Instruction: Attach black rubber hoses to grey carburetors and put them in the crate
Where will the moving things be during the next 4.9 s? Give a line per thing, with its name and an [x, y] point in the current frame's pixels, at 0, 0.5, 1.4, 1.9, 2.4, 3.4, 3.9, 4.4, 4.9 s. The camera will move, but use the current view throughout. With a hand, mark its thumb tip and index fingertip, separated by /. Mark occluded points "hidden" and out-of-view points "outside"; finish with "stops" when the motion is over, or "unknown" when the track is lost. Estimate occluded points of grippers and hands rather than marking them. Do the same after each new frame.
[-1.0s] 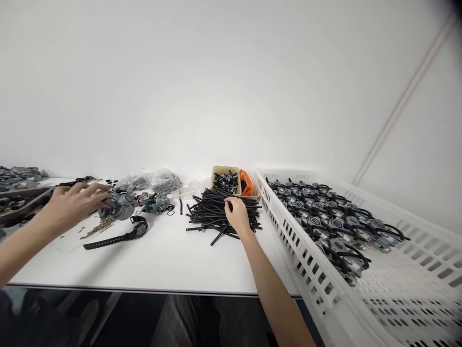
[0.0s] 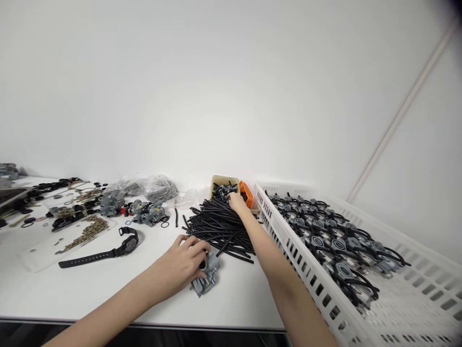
grey carburetor: [205, 274] [206, 272] [209, 254] [203, 223] [202, 231] [203, 235] stops
small cap with black rubber elbow: hidden hidden [231, 205] [220, 211] [214, 216] [210, 220] stops
left hand: [206, 275]/[202, 264] [201, 290]/[207, 239] [216, 272]/[212, 240] [213, 230]/[195, 206] [212, 238]/[198, 223] [213, 241]/[201, 228] stops
right hand: [225, 194]/[227, 190] [225, 194]/[227, 191] [233, 204]/[232, 201] [219, 214]/[218, 211] [212, 220]/[211, 216] [210, 225]/[208, 220] stops

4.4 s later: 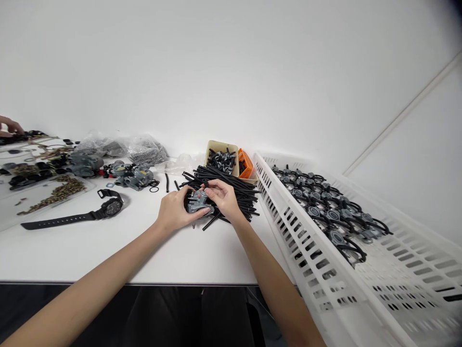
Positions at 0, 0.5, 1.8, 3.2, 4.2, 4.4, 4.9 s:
small cap with black rubber elbow: [204, 184] [204, 184] [206, 189] [210, 191] [209, 189] [211, 191] [208, 190]
right hand: [204, 190]/[205, 186] [203, 191]/[205, 187] [201, 199]/[202, 190] [198, 202]/[196, 193] [200, 204]/[196, 193] [196, 204]/[197, 199] [204, 200]/[202, 194]

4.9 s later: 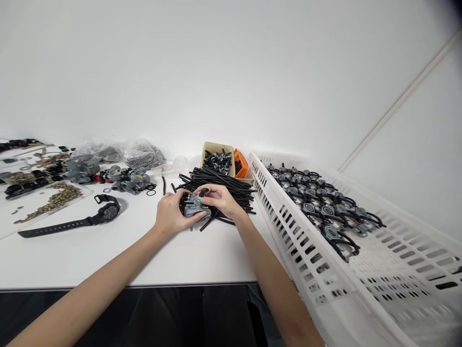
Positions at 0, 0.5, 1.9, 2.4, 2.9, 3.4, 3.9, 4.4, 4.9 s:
grey carburetor: [193, 205] [194, 207] [204, 213] [201, 214] [172, 186] [161, 181] [162, 181] [161, 180] [169, 184]
small cap with black rubber elbow: [203, 192] [201, 194] [211, 185] [203, 187] [153, 160] [141, 156] [141, 157] [140, 156] [151, 159]
black rubber hose: hidden hidden hidden hidden hidden hidden [209, 187] [212, 174] [239, 168]
left hand: [205, 211]/[192, 196] [204, 212]/[192, 198] [185, 193]/[203, 193] [194, 200]/[210, 203] [161, 177]/[170, 175] [154, 176]/[159, 171] [154, 176]/[158, 172] [153, 176]/[158, 172] [161, 178]/[166, 175]
right hand: [200, 201]/[198, 195] [196, 205]/[196, 197] [210, 194]/[203, 192] [207, 185]/[202, 186] [206, 190]/[205, 188] [206, 190]/[205, 187] [212, 187]/[208, 187] [215, 179]/[213, 175] [242, 166]/[245, 161]

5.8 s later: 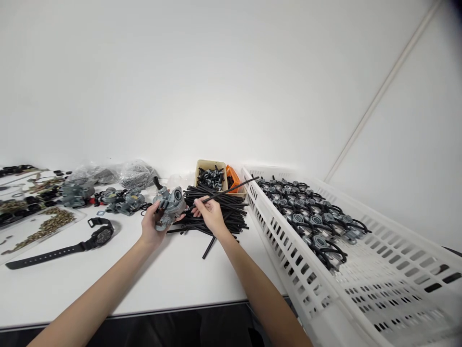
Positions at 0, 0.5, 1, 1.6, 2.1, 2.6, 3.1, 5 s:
grey carburetor: [170, 206] [170, 207] [174, 210] [171, 208] [171, 209] [172, 208] [178, 211] [179, 223]
small cap with black rubber elbow: [157, 182] [156, 183] [163, 185] [160, 184] [162, 185] [160, 183] [168, 184] [181, 194]
black rubber hose: [227, 191] [216, 202] [220, 205] [217, 209] [216, 207] [215, 201] [212, 192] [166, 206]
left hand: [161, 201]/[169, 193] [161, 200]/[168, 193] [166, 200]/[172, 198] [162, 200]/[168, 196] [162, 200]/[169, 197] [161, 199]/[169, 194] [167, 199]/[180, 198] [171, 203]/[186, 212]
right hand: [196, 200]/[197, 203] [191, 204]/[194, 209] [191, 205]/[197, 211] [188, 206]/[195, 213] [186, 206]/[194, 212] [189, 205]/[191, 208] [196, 202]/[201, 201] [192, 222]/[191, 191]

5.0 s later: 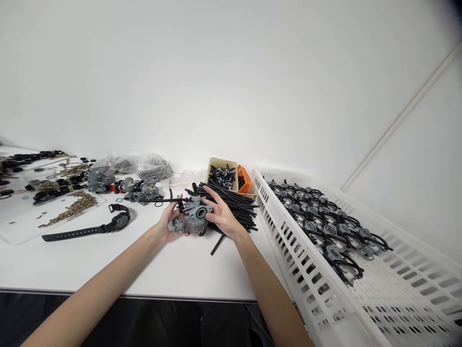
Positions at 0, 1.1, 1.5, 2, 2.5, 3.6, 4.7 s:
grey carburetor: [192, 217] [193, 204] [180, 194] [184, 198] [185, 199] [189, 201] [188, 203]
small cap with black rubber elbow: [195, 189] [191, 184] [176, 177] [179, 180] stops
black rubber hose: [180, 200] [194, 220] [184, 210] [190, 209] [191, 210] [194, 210] [194, 211]
left hand: [185, 197]/[198, 207] [195, 206]/[196, 198] [187, 197]/[177, 184] [189, 200]/[185, 188] [188, 201]/[185, 185] [185, 197]/[191, 193] [189, 196]/[195, 192]
right hand: [205, 217]/[205, 187] [209, 200]/[209, 191] [194, 212]/[188, 207] [205, 210]/[193, 208] [208, 207]/[195, 206] [206, 203]/[200, 206] [205, 204]/[204, 208]

